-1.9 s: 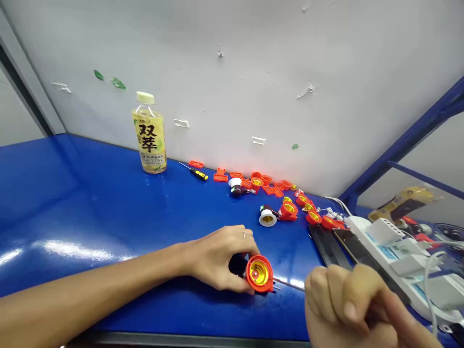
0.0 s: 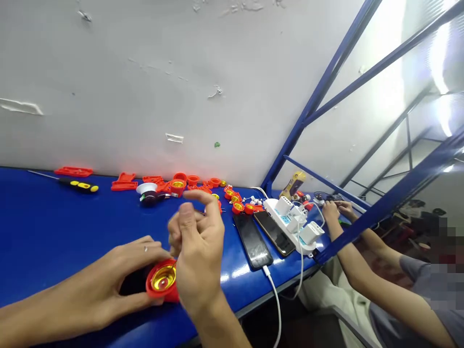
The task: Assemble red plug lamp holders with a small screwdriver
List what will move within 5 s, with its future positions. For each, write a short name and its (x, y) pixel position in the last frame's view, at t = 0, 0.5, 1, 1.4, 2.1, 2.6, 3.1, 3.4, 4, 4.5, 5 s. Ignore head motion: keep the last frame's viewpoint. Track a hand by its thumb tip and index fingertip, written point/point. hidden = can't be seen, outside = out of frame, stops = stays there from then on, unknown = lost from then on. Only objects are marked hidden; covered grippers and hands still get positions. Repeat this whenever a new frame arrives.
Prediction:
screwdriver with dark red handle: hidden hidden (162, 268) (171, 261) (172, 264) (176, 260) (173, 262) (181, 261) (177, 262) (173, 278) (157, 302)
right hand: (187, 200)/(185, 202) (145, 210)/(130, 226) (160, 248)/(153, 243) (164, 238)/(166, 234) (168, 237)/(169, 231) (169, 237)/(173, 239) (172, 238)/(167, 228) (172, 239)/(181, 232) (168, 255)/(156, 240) (176, 269)/(167, 256) (176, 288)/(159, 272)

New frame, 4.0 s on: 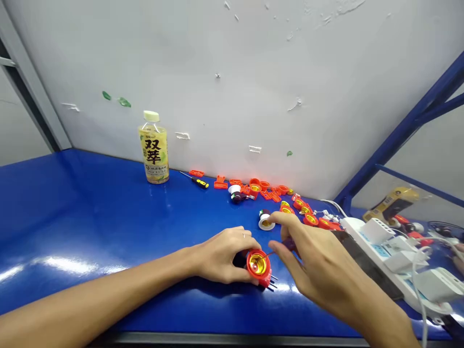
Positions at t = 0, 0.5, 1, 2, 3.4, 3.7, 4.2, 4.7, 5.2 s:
red lamp socket cup with brass lining: (258, 264) (259, 268) (259, 270) (258, 268) (249, 246) (249, 244) (252, 245) stops
red plug base with metal prongs: (265, 280) (265, 283) (265, 285) (265, 283) (255, 259) (255, 258) (257, 255) (246, 249) (242, 245)
screwdriver with dark red handle: (286, 246) (284, 257) (279, 270) (269, 270) hidden (253, 239) (259, 238) stops
left hand: (266, 289)/(261, 259) (263, 284)/(262, 262) (263, 286)/(262, 265) (266, 287)/(256, 267) (259, 261)/(249, 252) (255, 263)/(249, 248) (254, 259)/(247, 248) (253, 260)/(243, 249) (254, 257)/(243, 247)
right hand: (277, 238)/(267, 223) (285, 251)/(276, 238) (291, 266)/(277, 248) (274, 255)/(269, 251) (258, 232)/(241, 219) (261, 227)/(247, 223) (263, 221)/(254, 222) (257, 218)/(256, 221) (267, 233)/(264, 231)

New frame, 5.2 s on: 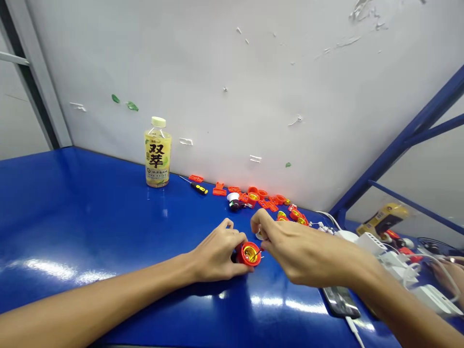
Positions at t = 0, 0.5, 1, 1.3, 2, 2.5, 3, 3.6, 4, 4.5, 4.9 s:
screwdriver with dark red handle: (262, 249) (264, 246) (264, 246) (261, 245) (272, 254) (265, 244) (270, 249) (271, 253) (273, 249) (276, 253) (288, 251)
left hand: (251, 270)/(240, 259) (250, 266)/(241, 258) (251, 267)/(245, 257) (249, 267)/(243, 257) (255, 274)/(248, 258) (252, 272)/(248, 259) (254, 267)/(249, 256) (247, 256)/(246, 254) (251, 252)/(246, 251) (250, 252)/(250, 245) (251, 254)/(252, 244)
right hand: (266, 246)/(263, 244) (280, 240)/(262, 236) (275, 235)/(260, 231) (289, 249)/(258, 243) (284, 245)/(253, 219) (274, 242)/(248, 207) (274, 230)/(267, 198) (272, 245)/(266, 216) (279, 246)/(272, 224) (282, 254)/(273, 234) (295, 256)/(287, 236)

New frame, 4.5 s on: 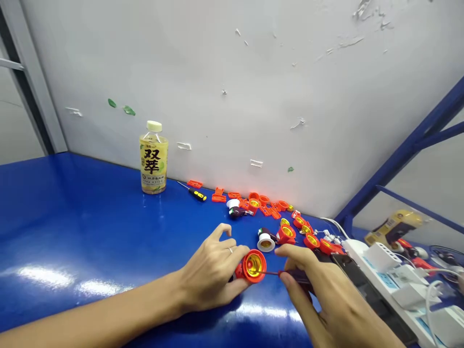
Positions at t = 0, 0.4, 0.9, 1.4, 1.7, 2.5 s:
red lamp socket cup with brass lining: (254, 266) (256, 268) (255, 267) (254, 267) (256, 272) (244, 240)
screwdriver with dark red handle: (281, 274) (296, 273) (288, 268) (283, 269) (280, 268) (303, 277)
left hand: (252, 268)/(251, 260) (252, 270)/(254, 259) (252, 270)/(254, 259) (252, 269)/(253, 260) (252, 273)/(257, 266) (245, 248)/(242, 238)
right hand: (289, 275)/(278, 250) (305, 279)/(295, 253) (295, 274)/(286, 250) (294, 271)/(283, 257) (286, 264)/(274, 254) (314, 280)/(310, 263)

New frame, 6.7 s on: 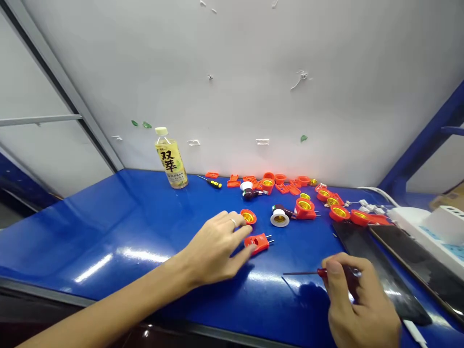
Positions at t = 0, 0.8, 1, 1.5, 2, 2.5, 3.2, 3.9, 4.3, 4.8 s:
red plug base with metal prongs: (256, 244) (273, 257) (271, 248) (266, 248) stops
screwdriver with dark red handle: (321, 273) (332, 282) (327, 268) (322, 263) (316, 259) (311, 261) (314, 253) (314, 259) stops
left hand: (254, 243)/(254, 234) (283, 245)/(276, 252) (279, 246)/(276, 247) (276, 238)/(269, 249) (277, 233)/(265, 248) (274, 228)/(266, 246) (278, 229)/(268, 244) stops
right hand: (332, 258)/(330, 265) (352, 290)/(342, 280) (353, 267)/(335, 281) (349, 260)/(334, 290) (336, 261)/(317, 260) (325, 272)/(322, 244) (327, 258)/(331, 234) unknown

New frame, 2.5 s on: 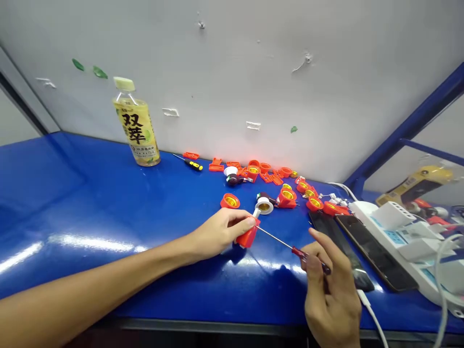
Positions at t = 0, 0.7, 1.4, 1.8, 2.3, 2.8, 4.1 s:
right hand: (307, 260)/(308, 234) (308, 247)/(313, 225) unknown

